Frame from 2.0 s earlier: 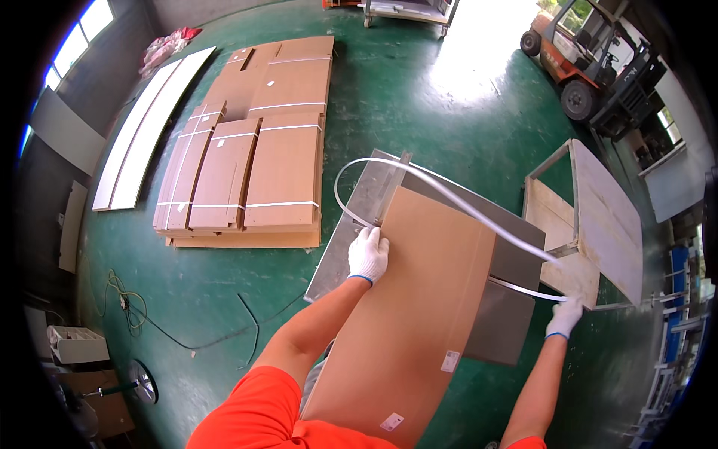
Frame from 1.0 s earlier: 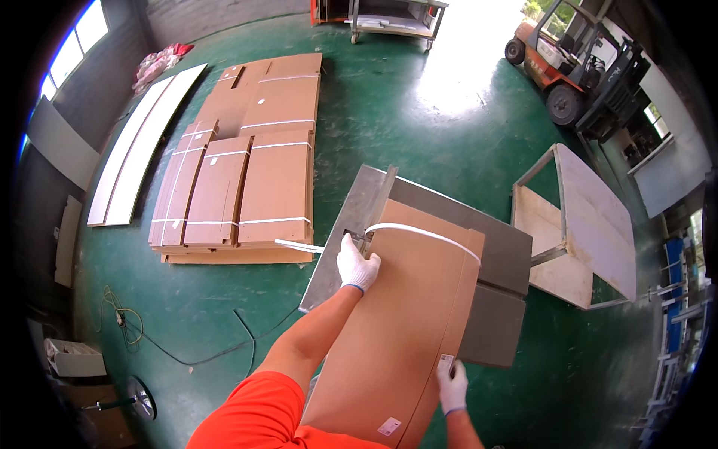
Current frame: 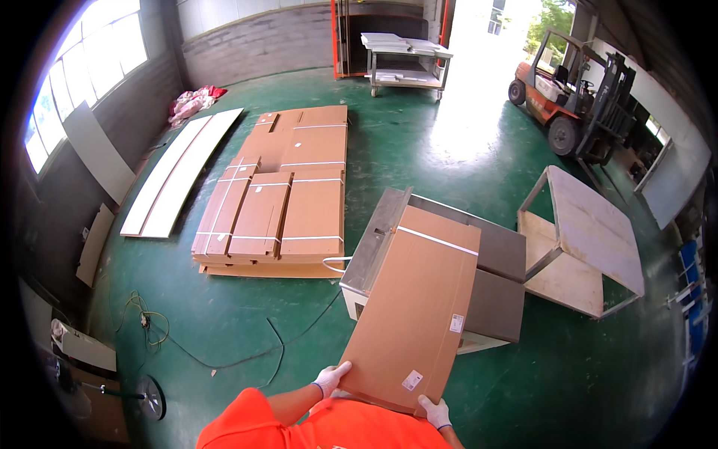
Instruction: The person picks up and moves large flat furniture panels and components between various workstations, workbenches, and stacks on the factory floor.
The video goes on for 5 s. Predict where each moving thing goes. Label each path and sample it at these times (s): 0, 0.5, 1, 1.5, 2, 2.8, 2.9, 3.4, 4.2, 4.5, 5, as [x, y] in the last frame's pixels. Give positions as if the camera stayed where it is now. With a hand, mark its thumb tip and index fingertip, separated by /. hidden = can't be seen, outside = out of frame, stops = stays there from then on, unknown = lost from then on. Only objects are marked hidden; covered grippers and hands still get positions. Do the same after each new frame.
bundle of long brown panels: [413, 308] [415, 307] [428, 269] [447, 214] stops
white plastic strap: hidden hidden hidden [543, 282] [549, 291] [422, 228] [402, 232] [404, 214] [406, 160] [424, 143] [414, 132]
left hand: [348, 362]/[348, 370] [353, 372]/[360, 374] [373, 327]/[376, 330] [401, 256]/[396, 270] [401, 256]/[390, 272] [394, 247]/[393, 245] [340, 250]/[339, 251] [253, 226]/[257, 229] [364, 219]/[365, 223] [359, 214]/[359, 215] [376, 225]/[376, 220]
right hand: [420, 398]/[427, 397] [422, 397]/[429, 394] [447, 346]/[450, 343] [461, 276]/[471, 281] [530, 289]/[529, 292] [442, 248]/[444, 240] [451, 246]/[455, 240] [462, 246]/[466, 243] stops

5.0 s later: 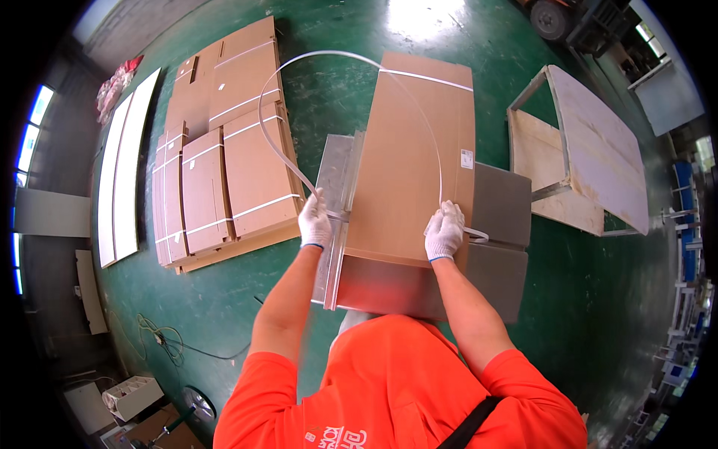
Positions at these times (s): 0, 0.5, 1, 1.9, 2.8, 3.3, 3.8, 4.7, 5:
bundle of long brown panels: [415, 157] [414, 156] [412, 154] [378, 145] [381, 162] [396, 171] [407, 174] [317, 49] [289, 48]
white plastic strap: [342, 53] [407, 73] [376, 189] [418, 226] stops
left hand: [321, 198]/[320, 189] [338, 204]/[337, 198] [393, 242]/[393, 257] [355, 230]/[363, 241] [380, 258]/[380, 276] [387, 278]/[392, 300] [409, 285]/[410, 287] [296, 99]/[305, 110] [266, 100]/[278, 104]
right hand: [440, 212]/[445, 204] [438, 212]/[445, 204] [427, 216]/[432, 208] [559, 310]/[561, 304] [518, 126]/[515, 124] [418, 85]/[420, 85] [389, 76]/[394, 95] outside/[323, 8] [285, 1]/[297, 8]

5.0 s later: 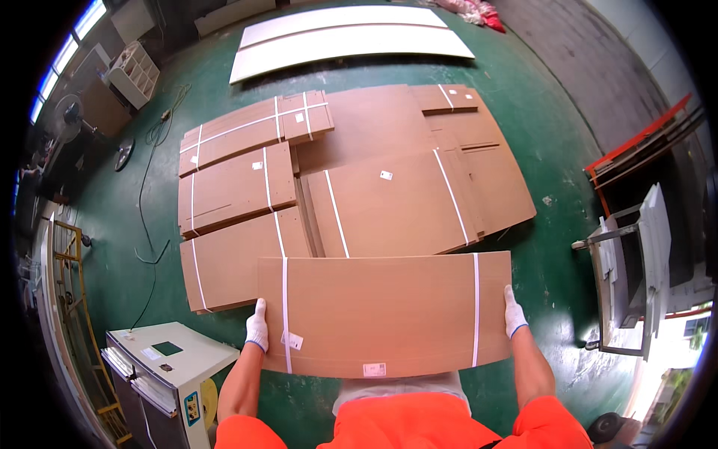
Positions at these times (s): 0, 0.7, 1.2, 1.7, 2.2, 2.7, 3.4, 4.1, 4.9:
bundle of long brown panels: [384, 314] [394, 247] [386, 238] [382, 231] [382, 231] [382, 231] [382, 231] hidden hidden
left hand: [261, 301]/[272, 309] [310, 256]/[316, 268] [326, 278]/[333, 281] [341, 279]/[338, 290] [500, 360]/[503, 345] unknown
right hand: [508, 286]/[499, 297] [473, 211]/[472, 223] [474, 230]/[465, 237] [463, 241]/[466, 249] [444, 281]/[448, 284] [420, 286]/[426, 278] [305, 422]/[312, 412] outside outside

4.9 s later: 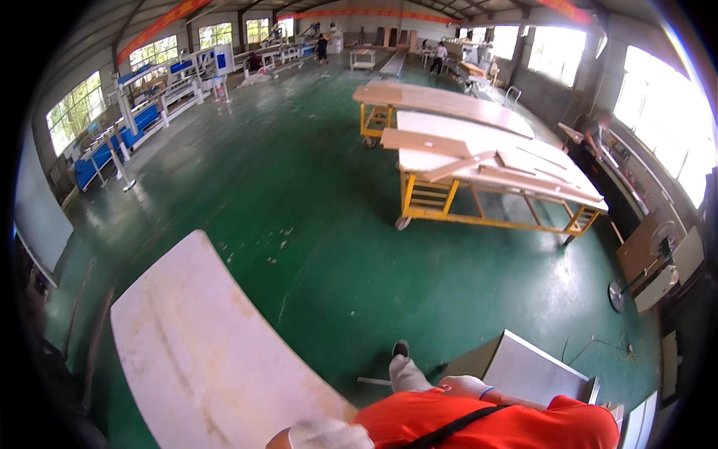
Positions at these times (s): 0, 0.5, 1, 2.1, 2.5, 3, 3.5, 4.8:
left hand: outside [413, 229]/[416, 221] [320, 207]/[323, 206] [308, 167]/[308, 167] [312, 134]/[312, 134] [347, 111]/[345, 110] [353, 114]/[351, 118] [365, 112]/[365, 116]
right hand: [437, 393]/[442, 385] [409, 269]/[408, 261] [395, 243]/[400, 245] [356, 154]/[360, 161] [349, 129]/[352, 136] [372, 125]/[376, 132] [377, 123]/[381, 129] [401, 118]/[400, 123]

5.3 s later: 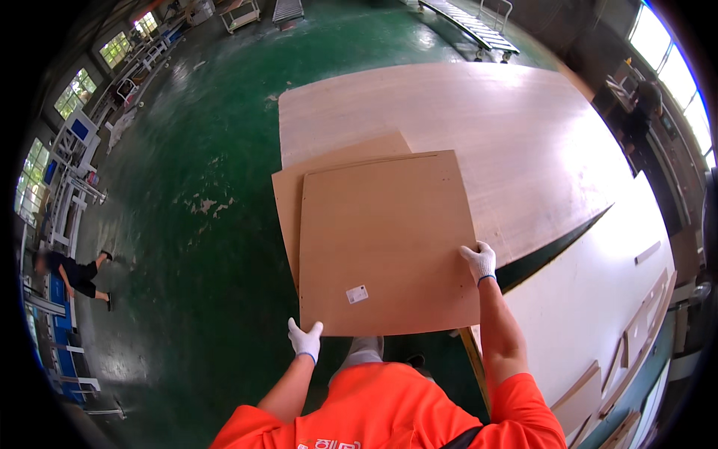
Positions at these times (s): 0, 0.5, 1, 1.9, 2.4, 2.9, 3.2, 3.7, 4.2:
stack of square brown panels: [384, 245] [359, 223] [357, 218] [433, 324] outside outside outside outside hidden
left hand: [317, 325]/[291, 318] [327, 325]/[297, 316] [285, 261]/[287, 275] [346, 233]/[335, 247] [528, 401]/[512, 391] outside outside outside outside
right hand: [461, 247]/[468, 247] [440, 248]/[461, 239] [432, 242]/[450, 234] [466, 379]/[448, 376] outside outside outside outside outside

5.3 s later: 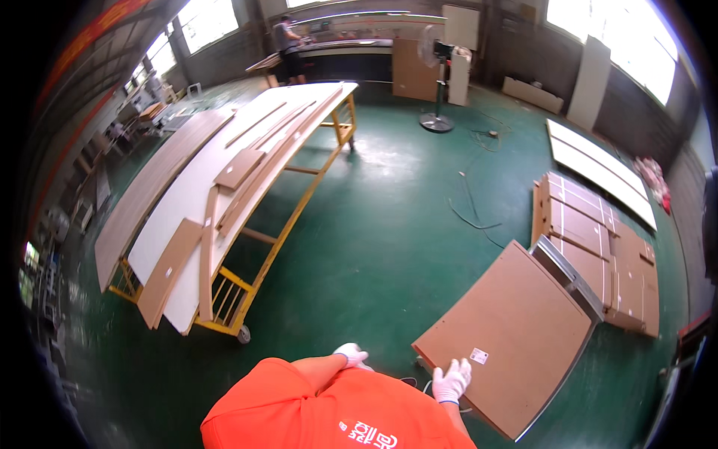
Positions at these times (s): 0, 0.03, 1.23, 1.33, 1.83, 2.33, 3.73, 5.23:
stack of square brown panels: [510, 337] [508, 337] hidden hidden hidden hidden hidden [405, 289]
long narrow brown plank: [208, 253] [208, 253] [208, 253] [208, 253] [208, 253] [208, 253] [223, 249] [232, 275]
left hand: [365, 354]/[358, 356] [356, 355]/[350, 357] [147, 220]/[150, 220] [181, 208]/[184, 211] [202, 282]/[202, 286] [205, 268]/[197, 259] [210, 305]/[200, 298] [175, 314]/[173, 324]
right hand: [438, 370]/[455, 362] [432, 368]/[447, 359] [321, 296]/[325, 290] [319, 287]/[319, 279] [260, 241]/[267, 238] [251, 269]/[264, 265] [312, 282]/[322, 286] [290, 285]/[302, 290]

